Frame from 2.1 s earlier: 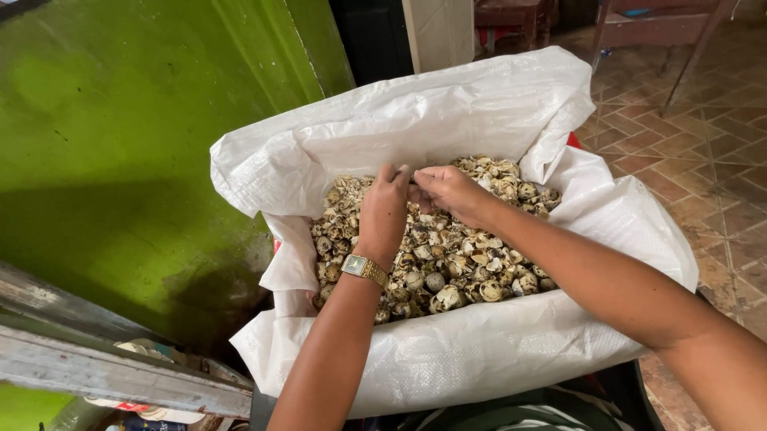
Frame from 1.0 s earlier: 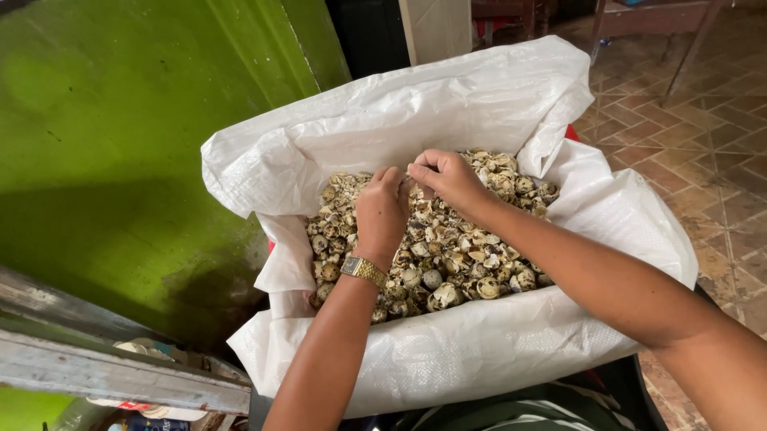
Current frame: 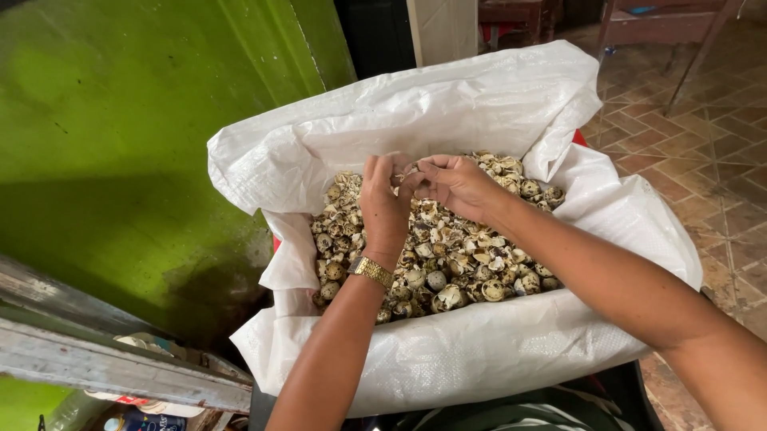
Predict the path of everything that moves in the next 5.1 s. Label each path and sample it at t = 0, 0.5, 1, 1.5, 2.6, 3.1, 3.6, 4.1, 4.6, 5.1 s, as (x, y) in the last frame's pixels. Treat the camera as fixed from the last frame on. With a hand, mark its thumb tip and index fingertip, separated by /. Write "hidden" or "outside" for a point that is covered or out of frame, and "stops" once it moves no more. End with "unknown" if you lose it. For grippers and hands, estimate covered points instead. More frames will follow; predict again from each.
speckled quail eggshell pieces: (405, 174) (420, 168) (420, 169) (427, 170) (408, 175) hidden hidden hidden hidden hidden
speckled quail eggshell pieces: hidden hidden hidden hidden hidden hidden (428, 229) (408, 187) (411, 174) (411, 180)
left hand: (423, 173)/(409, 164) (417, 174)/(419, 153) (423, 178)/(417, 165) (437, 185)/(423, 160) (403, 168)/(419, 198) (376, 179)/(370, 182) (427, 244)/(424, 234) (394, 173)/(402, 182) (403, 171)/(417, 182) (404, 174)/(415, 185)
right hand: (419, 162)/(413, 166) (417, 163)/(414, 161) (424, 164)/(417, 174) (430, 166)/(425, 173) (406, 178)/(408, 176) (424, 168)/(429, 179) (426, 176)/(435, 182) (402, 206)/(405, 182) (406, 186)/(407, 167) (411, 183)/(406, 173)

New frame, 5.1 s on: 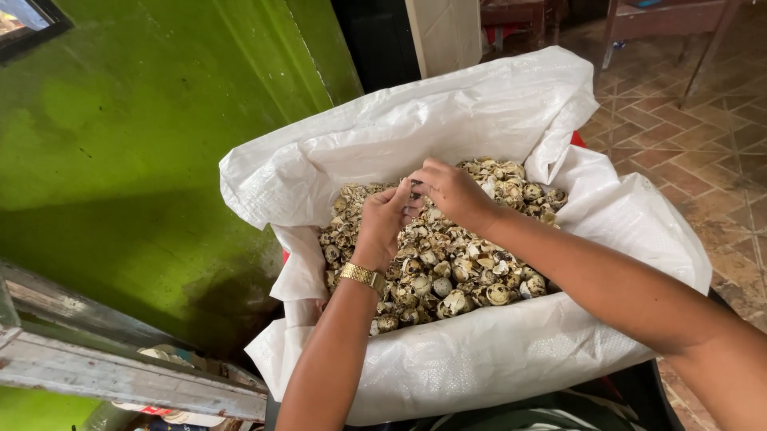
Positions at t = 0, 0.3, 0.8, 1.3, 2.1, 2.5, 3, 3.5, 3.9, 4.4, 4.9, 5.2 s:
left hand: (407, 180)/(418, 191) (400, 185)/(407, 193) (431, 195)/(416, 182) (419, 182)/(416, 175) (406, 178)/(408, 181) (413, 181)/(414, 181) (402, 178)/(417, 201) (397, 176)/(415, 197) (419, 180)/(425, 208) (405, 178)/(407, 208) (409, 179)/(417, 206) (392, 174)/(403, 200)
right hand: (414, 188)/(409, 179) (405, 199)/(397, 178) (421, 169)/(422, 190) (419, 174)/(414, 186) (416, 173)/(407, 196) (419, 174)/(423, 192) (404, 185)/(408, 180) (401, 186)/(402, 179) (416, 175)/(426, 190) (415, 173)/(413, 186) (415, 181)/(422, 194) (402, 191)/(407, 182)

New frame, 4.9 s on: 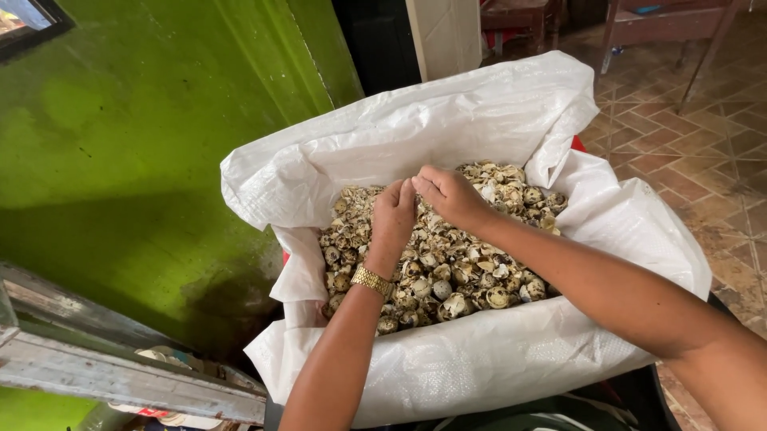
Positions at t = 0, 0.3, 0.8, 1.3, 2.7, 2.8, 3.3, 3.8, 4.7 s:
speckled quail eggshell pieces: hidden hidden hidden (407, 236) (395, 177) (396, 179) (381, 178) (386, 183) (388, 175)
left hand: (410, 182)/(418, 209) (393, 176)/(404, 203) (406, 173)/(414, 203) (379, 193)/(370, 188) (402, 188)/(392, 172) (414, 195)/(395, 172) (381, 178)/(382, 173) (388, 180)/(385, 180) (383, 174)/(389, 191)
right hand: (416, 184)/(423, 197) (403, 193)/(407, 185) (417, 171)/(421, 200) (416, 256)/(404, 247) (397, 171)/(398, 180) (396, 172)/(399, 183) (380, 184)/(380, 181) (389, 179)/(390, 182) (388, 174)/(390, 181)

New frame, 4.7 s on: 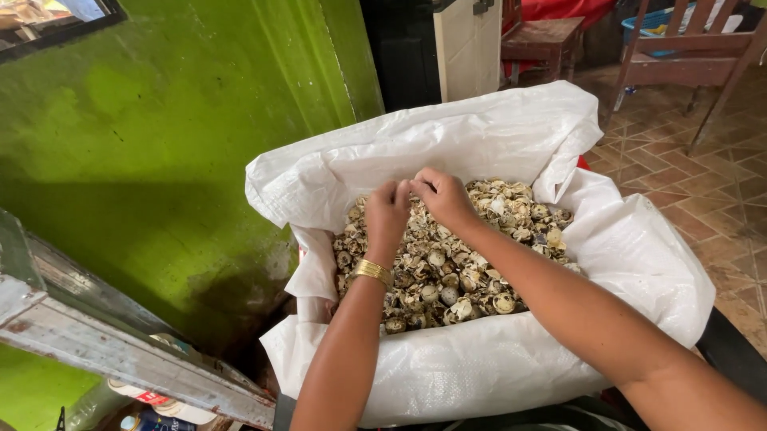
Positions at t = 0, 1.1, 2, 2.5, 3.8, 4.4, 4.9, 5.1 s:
speckled quail eggshell pieces: (411, 186) (410, 189) (395, 190) hidden hidden hidden hidden hidden
left hand: (406, 184)/(411, 201) (403, 185)/(414, 209) (390, 190)/(388, 198) (421, 203)/(429, 202) (416, 191)/(424, 207) (403, 181)/(423, 200) (411, 186)/(430, 201) (407, 189)/(418, 202)
right hand: (411, 184)/(412, 192) (414, 179)/(416, 203) (422, 233)/(422, 230) (427, 188)/(429, 195) (418, 200)/(420, 199) (412, 197)/(417, 194) (413, 194)/(418, 196) (414, 197)/(412, 191)

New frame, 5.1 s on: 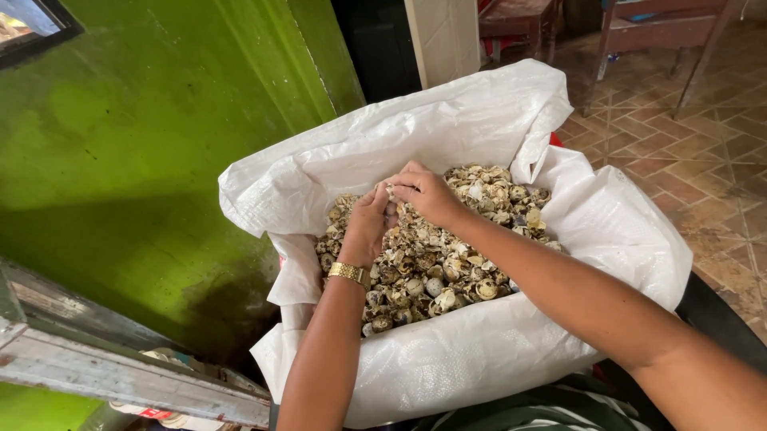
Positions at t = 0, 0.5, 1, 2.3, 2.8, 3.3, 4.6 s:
left hand: (383, 182)/(396, 194) (377, 175)/(411, 184) (388, 181)/(401, 202) (394, 186)/(401, 209) (390, 184)/(405, 204) (392, 185)/(399, 206) (377, 190)/(384, 195)
right hand: (391, 190)/(389, 184) (387, 193)/(392, 189) (398, 182)/(391, 179) (395, 184)/(392, 185) (398, 182)/(405, 195) (396, 184)/(408, 192) (398, 219)/(395, 210)

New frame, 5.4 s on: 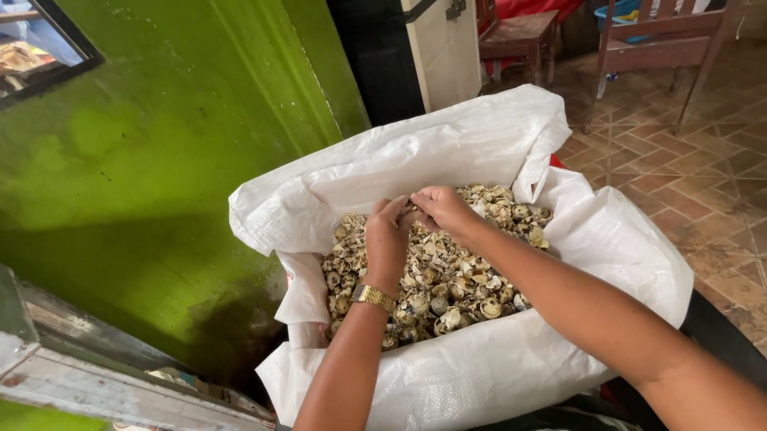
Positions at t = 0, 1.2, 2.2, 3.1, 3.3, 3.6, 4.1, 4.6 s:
speckled quail eggshell pieces: (410, 204) (394, 203) stops
left hand: (422, 212)/(410, 203) (394, 201)/(399, 209) (391, 199)/(403, 210) (396, 201)/(407, 220) (398, 198)/(409, 213) (395, 198)/(404, 205) (389, 195)/(397, 210) (388, 192)/(409, 210)
right hand: (414, 193)/(415, 209) (401, 205)/(394, 200) (398, 215)/(395, 207) (404, 203)/(407, 210) (401, 207)/(398, 203) (395, 212)/(389, 205) (393, 207)/(390, 196) (396, 201)/(403, 202)

